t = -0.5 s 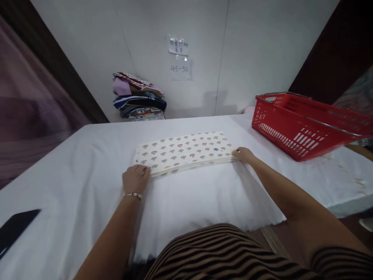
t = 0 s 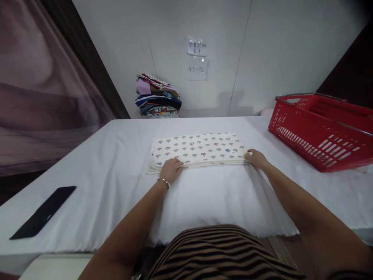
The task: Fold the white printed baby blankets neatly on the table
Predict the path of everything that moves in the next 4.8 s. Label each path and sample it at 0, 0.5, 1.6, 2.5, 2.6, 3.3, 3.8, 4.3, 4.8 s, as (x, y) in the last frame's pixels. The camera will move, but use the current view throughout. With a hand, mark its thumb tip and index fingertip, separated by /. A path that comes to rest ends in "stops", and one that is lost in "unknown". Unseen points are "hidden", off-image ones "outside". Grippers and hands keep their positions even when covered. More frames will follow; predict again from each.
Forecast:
white blanket with mushroom print: (197, 150) (197, 150) (202, 152) (189, 151) (191, 151) (196, 153) stops
left hand: (183, 166)/(184, 165) (193, 164)/(195, 164) (150, 168)/(149, 171) (155, 162)/(155, 161) (155, 162)/(156, 161) (172, 135)/(173, 137) (176, 138)/(170, 141) (176, 138)/(174, 135) (187, 144)/(184, 137)
right hand: (246, 155)/(249, 152) (222, 162)/(219, 161) (176, 170)/(170, 165) (217, 150)/(219, 144) (224, 149)/(226, 144) (212, 136)/(212, 134) (214, 136)/(217, 136) (208, 137)/(208, 132) (197, 142)/(196, 137)

